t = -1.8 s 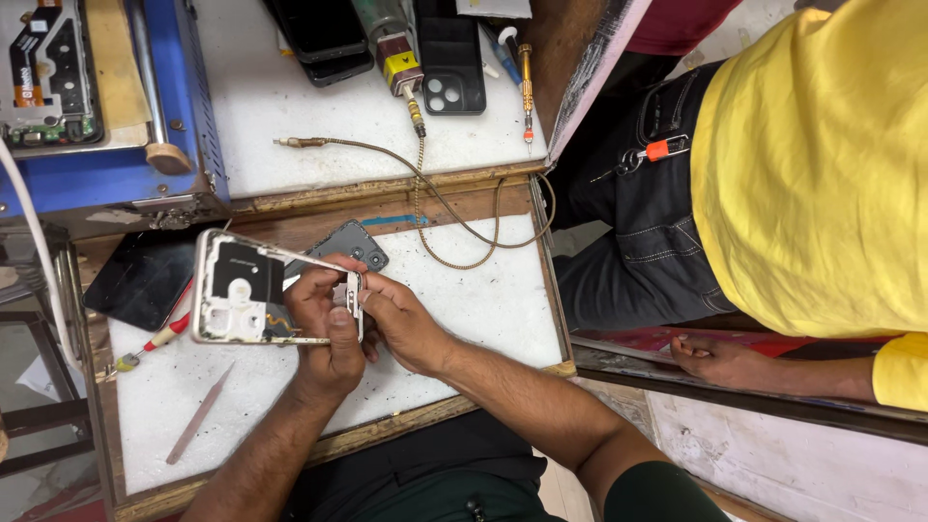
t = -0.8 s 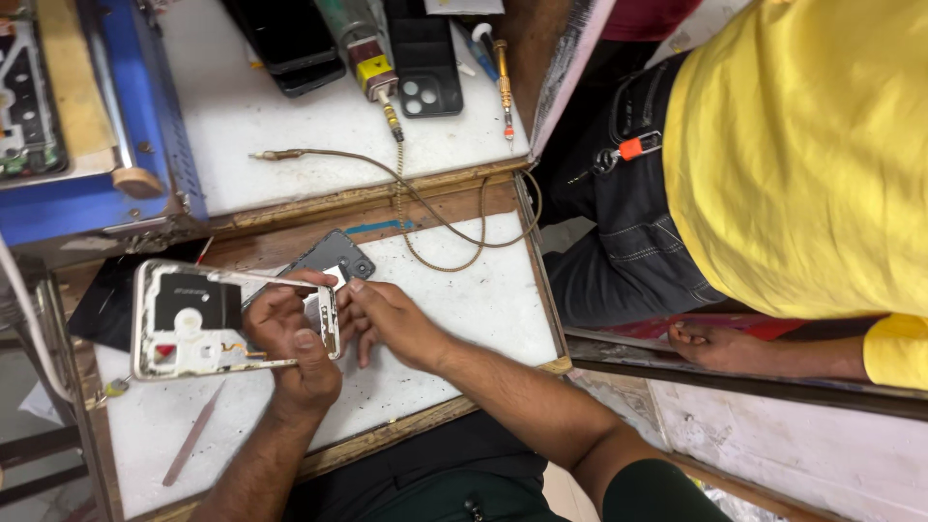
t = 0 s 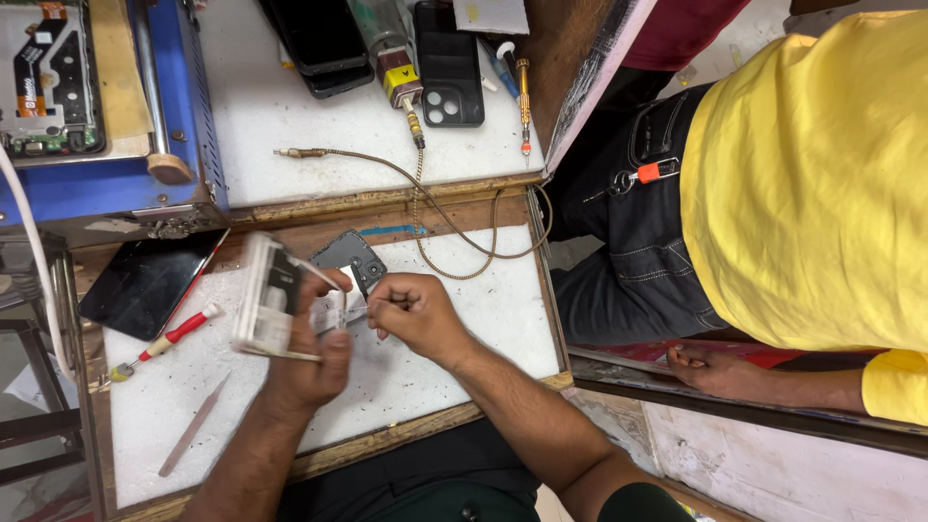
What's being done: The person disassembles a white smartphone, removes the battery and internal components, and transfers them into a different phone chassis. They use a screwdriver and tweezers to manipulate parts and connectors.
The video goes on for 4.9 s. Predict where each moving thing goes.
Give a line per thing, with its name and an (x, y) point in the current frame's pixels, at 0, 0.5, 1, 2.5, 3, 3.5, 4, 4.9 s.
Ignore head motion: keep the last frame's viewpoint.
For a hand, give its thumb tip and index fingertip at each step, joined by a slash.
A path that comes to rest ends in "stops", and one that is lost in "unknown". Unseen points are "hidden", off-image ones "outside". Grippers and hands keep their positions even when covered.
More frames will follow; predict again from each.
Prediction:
white smartphone frame: (287, 302) (191, 277) (327, 302) (283, 283) (286, 287) stops
left hand: (348, 319)/(337, 271) (261, 310)/(234, 237) (364, 333)/(342, 267) (321, 322)/(318, 245) (322, 325)/(315, 245) (319, 320)/(320, 244) (329, 319)/(327, 247) (329, 317)/(329, 246)
right hand: (372, 300)/(369, 311) (354, 375)/(329, 366) (344, 320)/(338, 322) (362, 321)/(345, 269) (356, 323)/(342, 263) (350, 313)/(332, 261) (346, 307)/(323, 263) (347, 307)/(325, 264)

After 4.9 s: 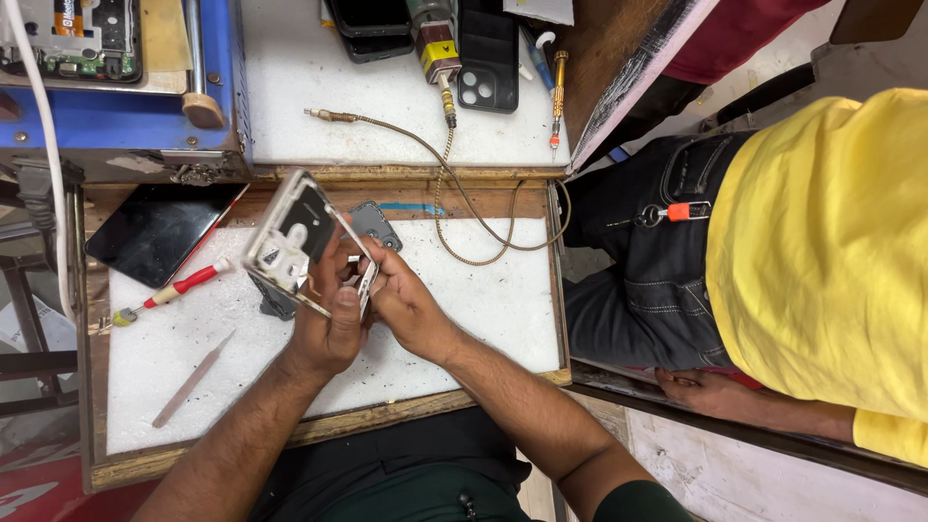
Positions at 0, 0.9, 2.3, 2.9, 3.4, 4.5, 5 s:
white smartphone frame: (310, 251) (312, 245) (321, 248) (332, 249) (322, 241) (309, 242) (304, 248)

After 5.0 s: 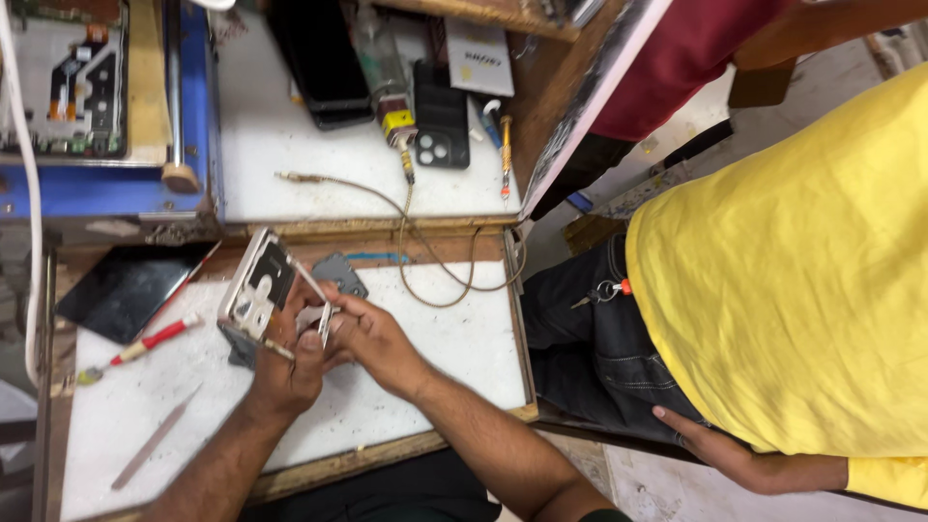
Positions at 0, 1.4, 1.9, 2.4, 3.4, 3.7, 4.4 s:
white smartphone frame: (274, 297) (297, 296) (285, 291) (282, 293) (233, 290) (229, 281) (219, 278)
left hand: (320, 327)/(314, 260) (318, 330)/(332, 275) (315, 324)/(320, 263) (315, 326)/(319, 267) (275, 323)/(276, 256) (275, 320)/(268, 256) (261, 316)/(274, 250)
right hand: (329, 315)/(308, 297) (341, 328)/(324, 285) (345, 323)/(325, 287) (347, 326)/(325, 287) (346, 150)/(343, 86) (285, 106)/(285, 44) (301, 123)/(311, 75)

